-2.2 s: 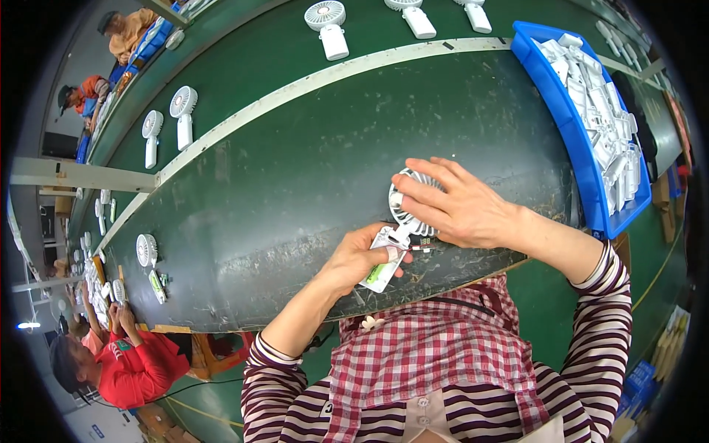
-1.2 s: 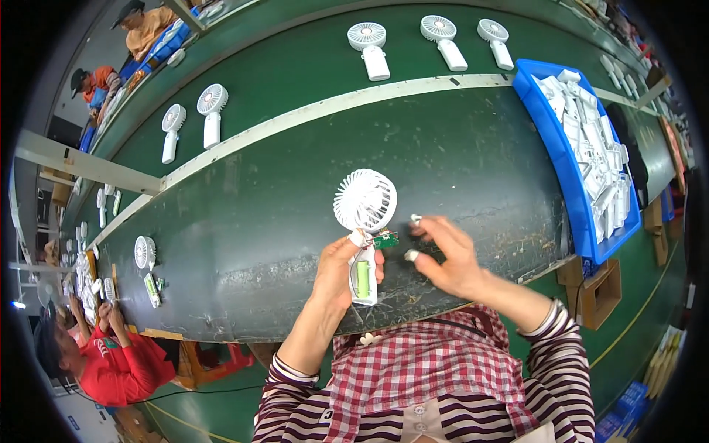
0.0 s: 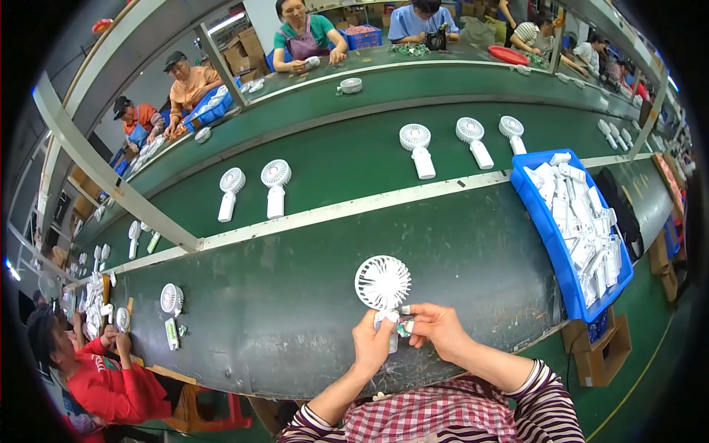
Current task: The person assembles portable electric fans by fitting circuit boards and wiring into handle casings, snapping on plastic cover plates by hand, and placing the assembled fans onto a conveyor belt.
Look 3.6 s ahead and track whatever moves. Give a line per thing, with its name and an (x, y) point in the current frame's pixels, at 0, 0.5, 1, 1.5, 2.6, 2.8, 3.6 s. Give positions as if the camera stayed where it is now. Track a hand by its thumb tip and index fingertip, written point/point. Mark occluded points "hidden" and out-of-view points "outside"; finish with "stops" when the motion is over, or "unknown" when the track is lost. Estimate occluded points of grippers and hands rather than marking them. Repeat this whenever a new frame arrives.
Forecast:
white handheld fan with open handle: (385, 308) (388, 308) (389, 319) (393, 320) (383, 305) stops
right hand: (410, 324)/(404, 310) (420, 328)/(412, 306) (420, 326)/(413, 315) (417, 334)/(412, 324) (421, 319)/(413, 314) (420, 315)/(412, 304) (414, 328)/(410, 322)

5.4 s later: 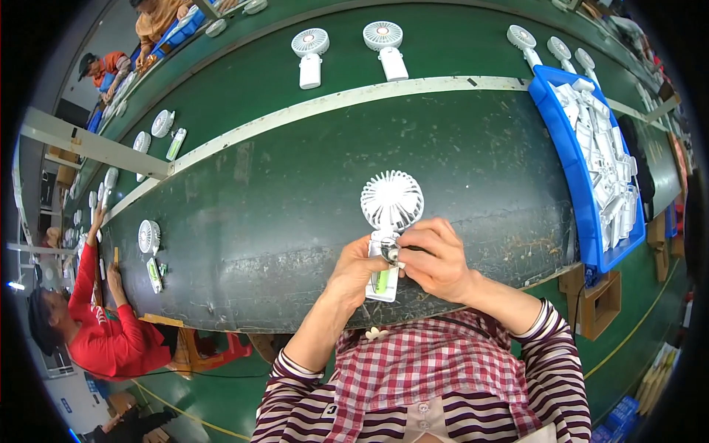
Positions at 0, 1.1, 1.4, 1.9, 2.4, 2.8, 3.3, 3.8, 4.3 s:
white handheld fan with open handle: (387, 234) (397, 251) (399, 248) (401, 245) (393, 241) (388, 229) (393, 228) (396, 228) (382, 218)
left hand: (391, 259)/(393, 237) (397, 274)/(406, 262) (396, 263)/(407, 256) (384, 234)/(410, 249) (379, 229)/(401, 235) (378, 230)/(394, 229) (383, 234)/(398, 227) (383, 233)/(400, 228) (377, 222)/(395, 220)
right hand: (408, 261)/(406, 253) (424, 275)/(414, 269) (426, 252)/(419, 244) (417, 251)/(410, 244) (411, 264)/(402, 245) (407, 259)/(405, 250) (403, 251)/(397, 239) (400, 259)/(401, 252) (410, 266)/(411, 263)

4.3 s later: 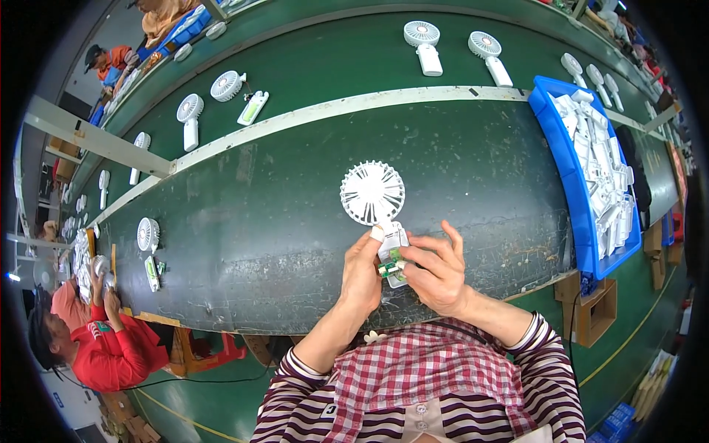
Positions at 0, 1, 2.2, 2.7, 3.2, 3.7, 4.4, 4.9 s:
white handheld fan with open handle: (383, 224) (394, 241) (397, 244) (397, 248) (398, 246) (397, 253) (401, 245) (400, 251)
left hand: (378, 228)/(395, 226) (378, 239)/(397, 239) (382, 241)/(400, 243) (387, 245)/(402, 249) (398, 262)/(405, 254) (397, 264)/(404, 258) (384, 243)/(402, 247) (395, 263)/(405, 258)
right hand: (410, 271)/(410, 269) (420, 250)/(416, 243) (421, 257)/(415, 250) (422, 270)/(415, 256) (419, 269)/(416, 257) (417, 273)/(416, 265) (420, 262)/(419, 255) (421, 267)/(421, 262)

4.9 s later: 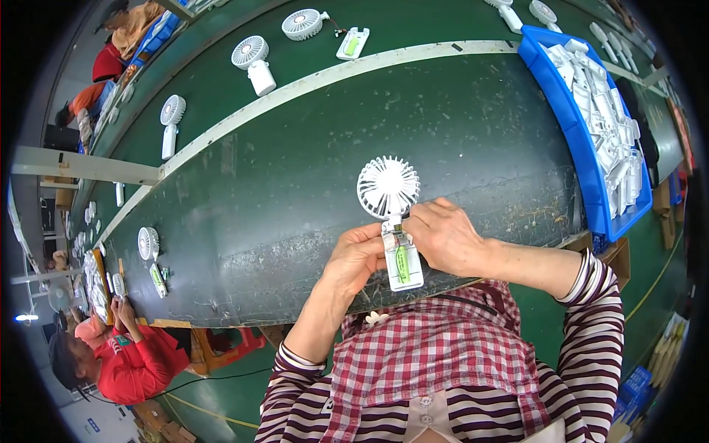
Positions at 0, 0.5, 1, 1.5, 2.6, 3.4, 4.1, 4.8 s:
white handheld fan with open handle: (394, 223) (388, 216) (371, 210) (391, 256) (380, 208) (383, 189) (400, 210) (389, 211)
left hand: (390, 235)/(401, 228) (388, 221)/(398, 217) (374, 219)/(382, 212) (397, 273)/(408, 265) (387, 217)/(391, 208) (389, 202)/(387, 187) (398, 211)/(410, 209) (390, 218)/(395, 209)
right hand: (418, 238)/(418, 232) (412, 231)/(410, 222) (393, 193)/(401, 161) (395, 242)/(387, 191) (395, 236)/(395, 218) (404, 211)/(407, 196) (434, 235)/(442, 195) (414, 226)/(413, 217)

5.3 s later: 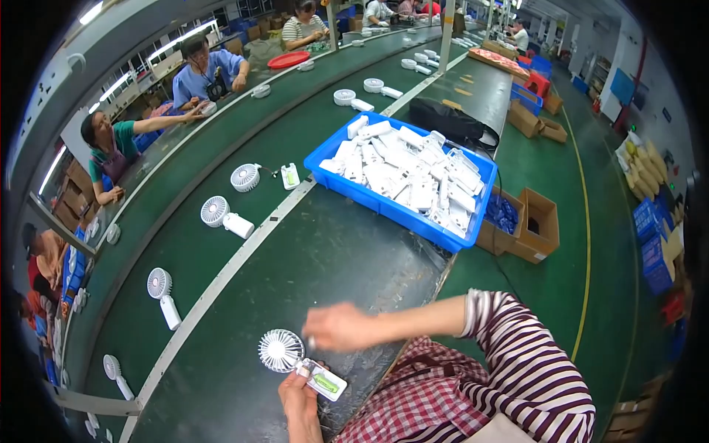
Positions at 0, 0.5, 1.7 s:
white handheld fan with open handle: (301, 364) (300, 361) (291, 352)
left hand: (305, 370)/(308, 362) (305, 365)/(310, 359) (296, 356)/(302, 350)
right hand: (318, 336)/(315, 330) (370, 174)/(370, 169) (326, 231)/(324, 217)

